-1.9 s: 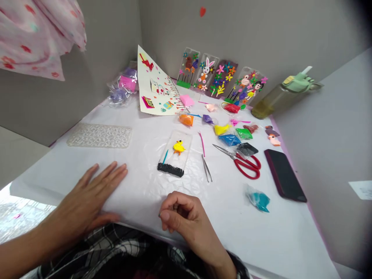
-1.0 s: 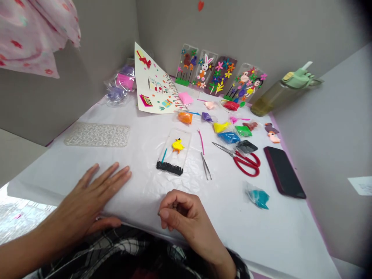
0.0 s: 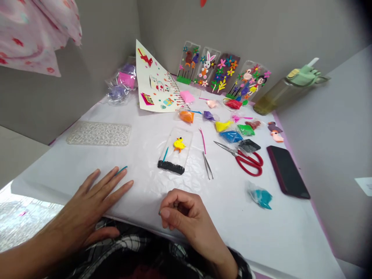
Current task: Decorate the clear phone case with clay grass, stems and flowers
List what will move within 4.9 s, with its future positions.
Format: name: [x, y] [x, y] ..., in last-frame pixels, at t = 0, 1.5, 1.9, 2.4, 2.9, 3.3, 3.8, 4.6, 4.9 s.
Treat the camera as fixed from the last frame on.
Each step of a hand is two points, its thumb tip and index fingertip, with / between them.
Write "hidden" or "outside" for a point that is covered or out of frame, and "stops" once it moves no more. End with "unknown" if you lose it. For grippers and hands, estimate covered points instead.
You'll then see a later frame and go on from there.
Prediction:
thin teal clay stem: [123, 169] [169, 159] [170, 159] [169, 159] [170, 158] stops
thicker teal clay strip: hidden hidden hidden hidden hidden hidden [166, 211] [163, 192] [160, 196]
left hand: [118, 214]/[126, 179] [170, 153]/[168, 158] [171, 153]/[169, 159] [172, 152]/[171, 159] [173, 152]/[172, 150] [172, 148]/[171, 151] [174, 149]/[177, 149] [158, 193]/[165, 196] [158, 195]/[166, 202]
right hand: [151, 211]/[163, 216] [152, 216]/[163, 221] [152, 218]/[162, 223] [152, 217]/[162, 222] [153, 215]/[163, 223] [152, 216]/[162, 222] [162, 200]/[163, 213] [161, 194]/[166, 196] [162, 193]/[165, 201]

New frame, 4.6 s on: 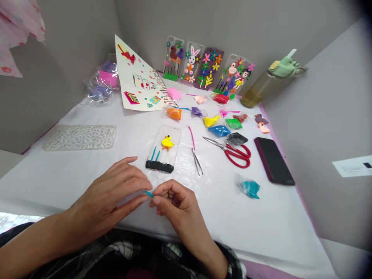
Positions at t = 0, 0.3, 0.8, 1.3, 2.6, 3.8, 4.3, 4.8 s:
thicker teal clay strip: [149, 194] [146, 198] [121, 168] [111, 175] hidden [121, 177] [119, 188] [138, 200]
left hand: [144, 195]/[151, 197] [145, 197]/[152, 203] [112, 170]/[122, 168] [103, 189]/[116, 169] [125, 234]/[125, 179] [119, 229]/[123, 181] [113, 189]/[117, 185] [133, 201]/[133, 200]
right hand: [144, 196]/[153, 197] [147, 195]/[152, 203] [138, 210]/[148, 218] [142, 205]/[149, 214] [142, 204]/[148, 213] [142, 203]/[147, 214] [143, 204]/[147, 214] [147, 202]/[140, 198]

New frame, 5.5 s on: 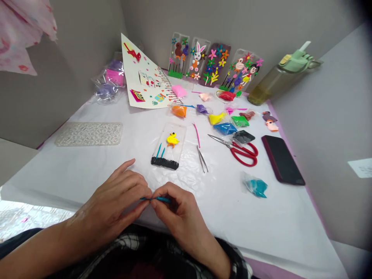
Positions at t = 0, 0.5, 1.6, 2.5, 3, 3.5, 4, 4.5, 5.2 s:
thicker teal clay strip: [163, 200] [152, 214] stops
short teal clay stem: [144, 199] [129, 174] [128, 184] [123, 175] [122, 176] [119, 185] [135, 167] [151, 164] [155, 159]
left hand: [143, 196]/[151, 202] [118, 177]/[130, 172] [116, 192]/[121, 182] [107, 186]/[123, 172] [123, 220]/[120, 173] [104, 192]/[117, 182] [131, 168]/[138, 159] [151, 154]/[153, 157] [148, 153]/[150, 155]
right hand: [152, 204]/[151, 208] [138, 221]/[142, 229] [139, 219]/[142, 226] [137, 220]/[141, 227] [138, 220]/[140, 227] [137, 223]/[139, 228] [136, 223]/[140, 230] stops

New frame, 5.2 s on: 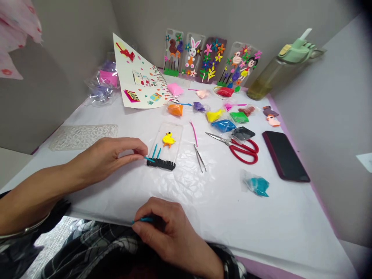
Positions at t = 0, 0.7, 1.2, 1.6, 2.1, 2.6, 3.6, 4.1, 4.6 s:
thicker teal clay strip: [145, 219] [145, 220] [145, 220] [144, 220] [145, 220] [145, 221] [151, 208] [149, 206] [136, 219]
short teal clay stem: [150, 160] [164, 157] stops
left hand: [143, 154]/[145, 156] [158, 144]/[166, 158] [162, 145]/[166, 158] [164, 146]/[166, 157] [166, 144]/[164, 153] [160, 141]/[168, 150] [140, 194]/[151, 197] [135, 199]/[150, 200] [121, 183]/[127, 185]
right hand: [129, 228]/[133, 236] [127, 229]/[131, 237] [126, 229]/[132, 237] [126, 229]/[131, 238] [124, 230]/[133, 238] [126, 229]/[133, 238] [147, 194]/[141, 219] [141, 200]/[140, 205] [129, 223]/[135, 234]

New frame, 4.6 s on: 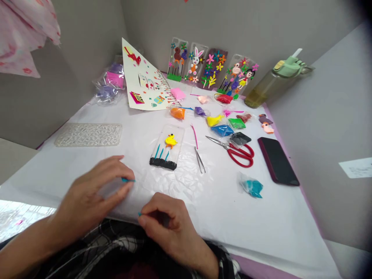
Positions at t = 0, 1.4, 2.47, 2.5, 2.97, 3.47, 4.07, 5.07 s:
thin teal clay stem: [126, 181] [112, 164] [122, 166] [122, 167] [114, 167] [139, 163] [169, 159] [172, 155]
left hand: [127, 180]/[132, 182] [116, 206]/[115, 165] [117, 212]/[118, 167] [116, 214]/[118, 168] [111, 171]/[107, 166] unknown

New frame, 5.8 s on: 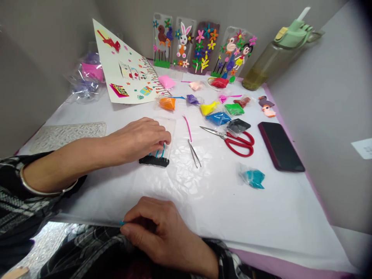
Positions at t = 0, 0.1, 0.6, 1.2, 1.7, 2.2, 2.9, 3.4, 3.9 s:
thicker teal clay strip: [123, 224] [123, 223] [122, 224] [122, 223] [132, 218] [136, 211] [125, 207] [125, 211] hidden
left hand: [161, 144]/[165, 147] [162, 143]/[164, 146] [162, 139]/[162, 145] [161, 142]/[164, 147] [158, 143]/[165, 144] [122, 208]/[141, 196] [115, 210]/[130, 200] [118, 207]/[126, 213] [90, 192]/[104, 172]
right hand: [107, 234]/[121, 241] [108, 233]/[121, 241] [109, 234]/[123, 240] [108, 233]/[120, 242] [123, 215]/[123, 226] [125, 206]/[127, 214] [111, 222]/[129, 212] [113, 221]/[129, 221] [106, 237]/[120, 241]

